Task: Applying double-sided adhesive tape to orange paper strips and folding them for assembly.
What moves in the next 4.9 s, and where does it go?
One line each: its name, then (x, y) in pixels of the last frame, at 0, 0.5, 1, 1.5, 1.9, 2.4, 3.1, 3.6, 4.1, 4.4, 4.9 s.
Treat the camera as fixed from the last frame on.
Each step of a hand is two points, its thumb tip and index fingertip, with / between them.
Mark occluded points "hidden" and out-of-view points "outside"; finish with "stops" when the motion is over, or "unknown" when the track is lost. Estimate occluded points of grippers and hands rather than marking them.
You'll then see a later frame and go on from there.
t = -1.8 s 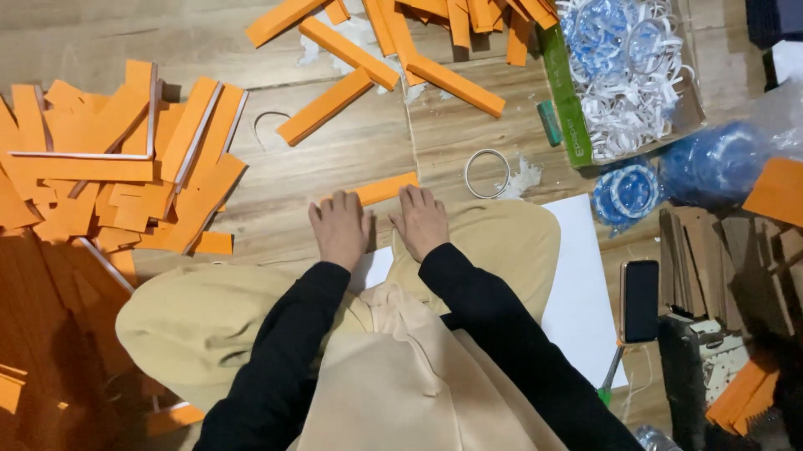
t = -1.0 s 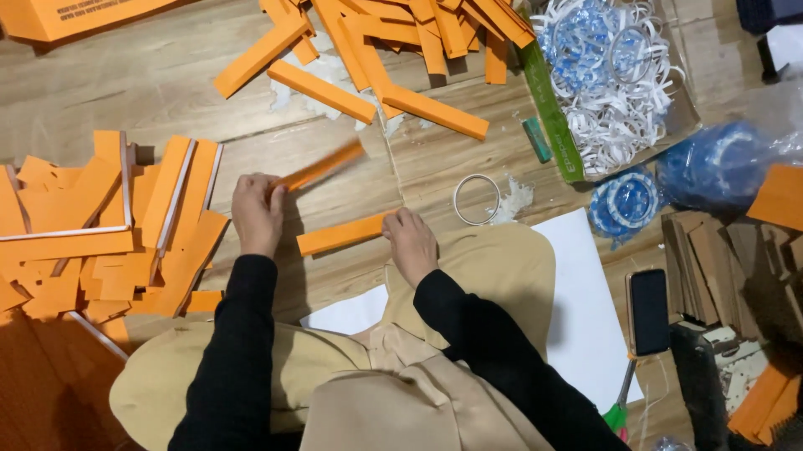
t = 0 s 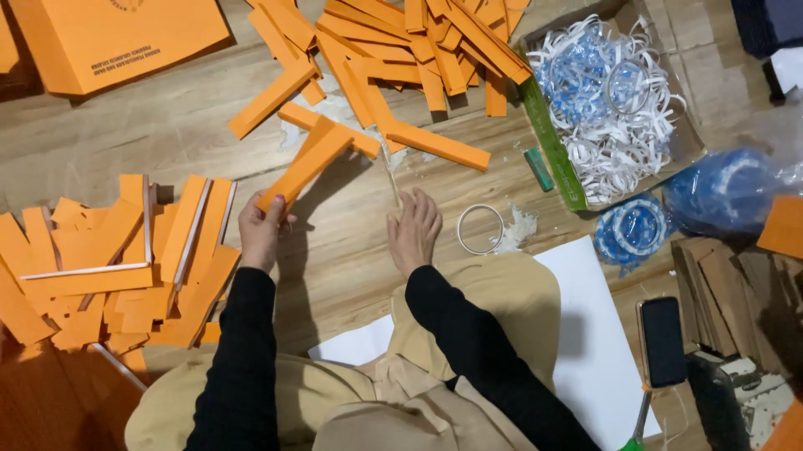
folded orange paper strip: (305, 169) (423, 38) (423, 38) (423, 38) (423, 38) (423, 38) (423, 38) (423, 38) (423, 38) (423, 38) hidden
folded orange paper strip: (297, 163) (426, 49) (426, 49) (426, 49) (426, 49) (426, 49) (426, 49) (426, 49) (426, 49) (426, 49) hidden
folded orange paper strip: hidden hidden hidden (340, 200) (355, 235) (353, 245) (354, 238) (357, 241) (381, 129) (375, 122) (375, 122)
folded orange paper strip: hidden hidden hidden hidden hidden hidden hidden hidden (370, 89) (363, 74) (352, 231)
left hand: (282, 195)/(283, 190) (364, 12)/outside outside (340, 181)/(355, 171) (359, 280)/(356, 259) (381, 288)/(358, 255) (380, 288)/(355, 247) (378, 288)/(357, 247) stops
right hand: (390, 217)/(399, 195) (378, 210)/(379, 185) (372, 210)/(376, 178) (374, 216)/(378, 191) (376, 242)/(360, 221) (366, 268)/(361, 233) (369, 270)/(379, 226) (369, 273)/(365, 240) (401, 156)/(410, 148) (356, 104)/(368, 99) (385, 216)/(389, 220)

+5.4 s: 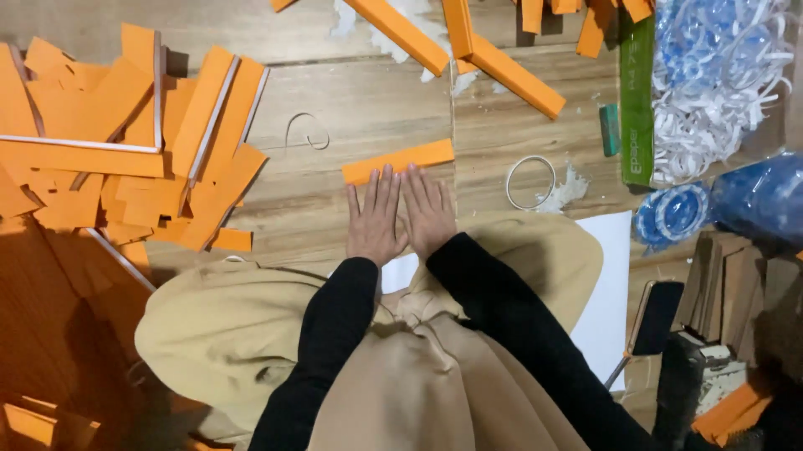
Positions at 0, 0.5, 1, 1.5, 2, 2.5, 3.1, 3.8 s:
thin white tape roll: (531, 182) (531, 182) (526, 169) (398, 232) (394, 253) (398, 255) (405, 255) (367, 199)
left hand: (405, 217)/(400, 167) (410, 214)/(399, 166) (411, 219)/(397, 171) (377, 215)/(386, 208) (369, 226)/(380, 215) (373, 234)/(391, 227) (377, 221)/(373, 205) (334, 161)/(331, 159)
right hand: (401, 208)/(402, 169) (408, 195)/(439, 155) (541, 160)/(552, 146) (413, 201)/(417, 191) (410, 232)/(410, 208) (417, 224)/(414, 212) (399, 222)/(400, 219) (347, 166)/(351, 166)

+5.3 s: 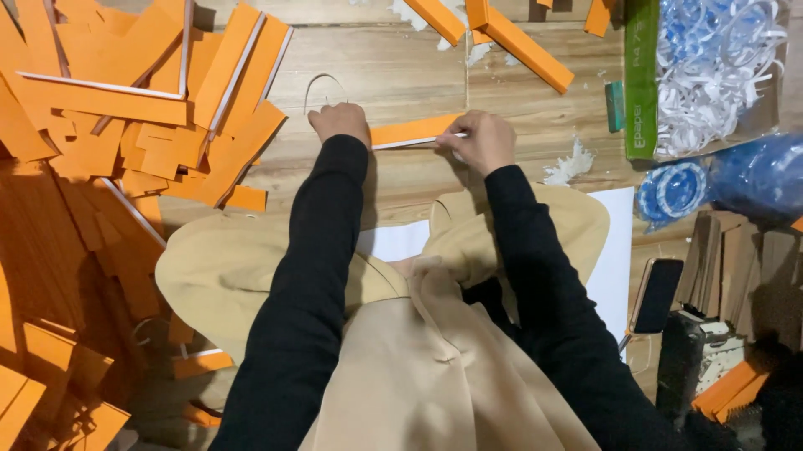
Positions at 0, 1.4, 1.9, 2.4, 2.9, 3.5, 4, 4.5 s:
folded orange paper strip: (412, 130) (414, 132) (399, 139) (400, 142) (399, 144) (401, 141) (306, 115) (183, 118)
thin white tape roll: (469, 153) (493, 162) (483, 170) (510, 168) (575, 117) (575, 24) (630, 175) (683, 176)
folded orange paper strip: (527, 49) (527, 49) (527, 49) (527, 49) (527, 49) (527, 49) (576, 112) (608, 105)
folded orange paper strip: hidden hidden hidden hidden (622, 0) outside (614, 84) (686, 66)
left hand: (348, 132)/(351, 124) (341, 140)/(346, 126) (457, 183)/(458, 142) (460, 185)/(456, 143) (462, 185)/(460, 139) (445, 162)/(446, 153) (365, 115)/(359, 119) (227, 129)/(188, 102)
right hand: (439, 140)/(444, 137) (469, 137)/(472, 131) (458, 143)/(460, 142) (462, 140)/(462, 141) (565, 66)/(562, 69) outside (635, 127)/(637, 131) (698, 117)/(695, 126)

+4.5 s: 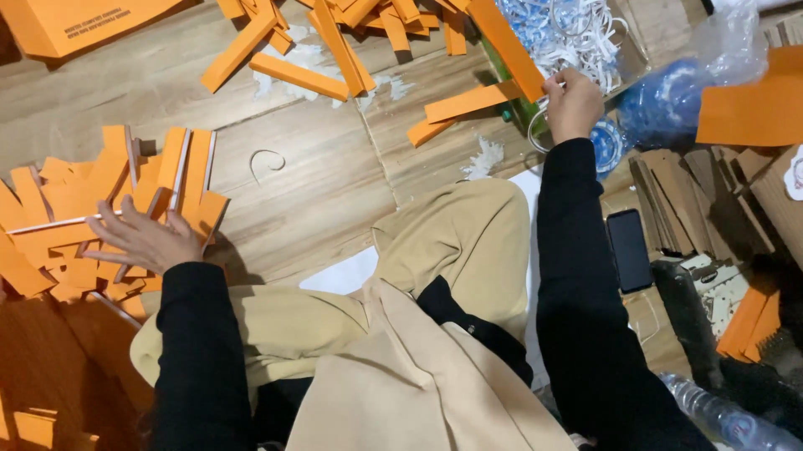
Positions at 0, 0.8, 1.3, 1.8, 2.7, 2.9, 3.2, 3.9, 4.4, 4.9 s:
thin white tape roll: (548, 129) (474, 156) (488, 142) stops
folded orange paper strip: (507, 48) (425, 90) (389, 171) (389, 171) outside outside outside outside outside outside
left hand: (167, 215)/(127, 202) (220, 205)/(201, 187) (226, 207)/(211, 187) (225, 212)/(213, 199) (317, 159)/(286, 132) (314, 157)/(282, 129) stops
right hand: (551, 81)/(551, 88) (456, 122)/(454, 112) (475, 109)/(485, 94) (500, 102)/(524, 90) outside outside outside outside outside outside

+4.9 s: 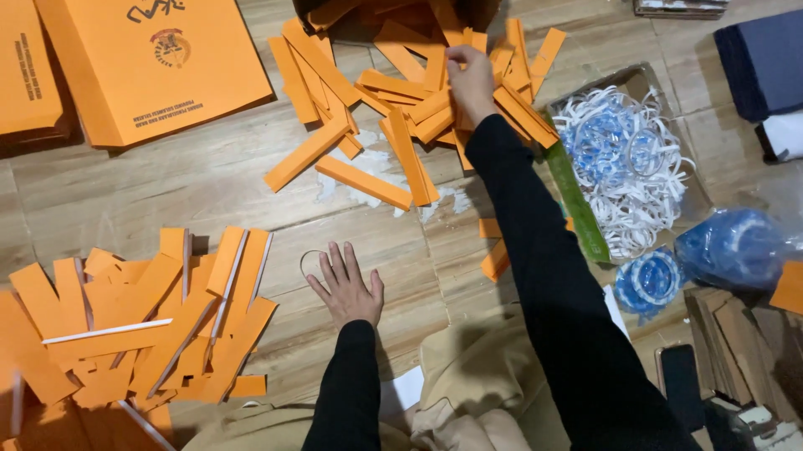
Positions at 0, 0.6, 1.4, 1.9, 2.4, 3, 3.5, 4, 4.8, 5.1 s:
folded orange paper strip: (472, 48) (473, 87) stops
folded orange paper strip: hidden (323, 78) (315, 75) (379, 64) (426, 57) hidden hidden hidden hidden hidden
folded orange paper strip: hidden hidden hidden (323, 96) (321, 93) (419, 45) hidden hidden hidden hidden
folded orange paper strip: hidden hidden (291, 75) (291, 75) (291, 75) (291, 75) (302, 87) (399, 65) stops
folded orange paper strip: hidden hidden hidden hidden hidden hidden hidden hidden (385, 72) (419, 59)
right hand: (452, 62)/(449, 49) (338, 87)/(347, 84) (320, 99)/(330, 92) (388, 69)/(390, 62) (344, 105)/(348, 107) (430, 54)/(433, 34) (339, 91)/(338, 96) (509, 76)/(542, 57) (385, 67)/(386, 71) (447, 64)/(441, 67)

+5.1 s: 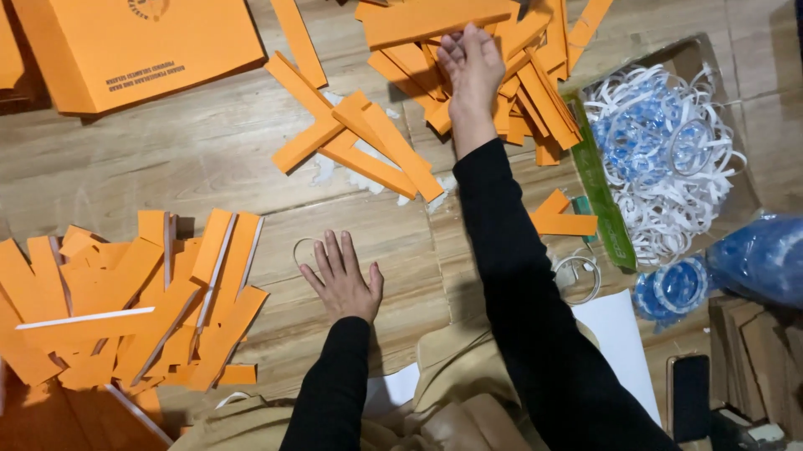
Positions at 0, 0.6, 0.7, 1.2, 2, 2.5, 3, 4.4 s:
folded orange paper strip: (438, 20) (414, 87) (396, 166) (413, 288) (337, 330) (378, 306) (373, 290) (371, 293)
left hand: (375, 262)/(345, 233) (375, 267)/(344, 239) (377, 270)/(342, 242) (378, 324)/(374, 301) (369, 353)/(359, 333) (368, 344)/(350, 317) (340, 307)/(330, 294) (375, 333)/(360, 318)
right hand: (472, 28)/(465, 31) (446, 111)/(440, 117) (433, 174)/(429, 183) (431, 296)/(428, 296) (419, 320)/(415, 314) (429, 333)/(439, 307) (399, 334)/(391, 304) (601, 277)/(616, 265)

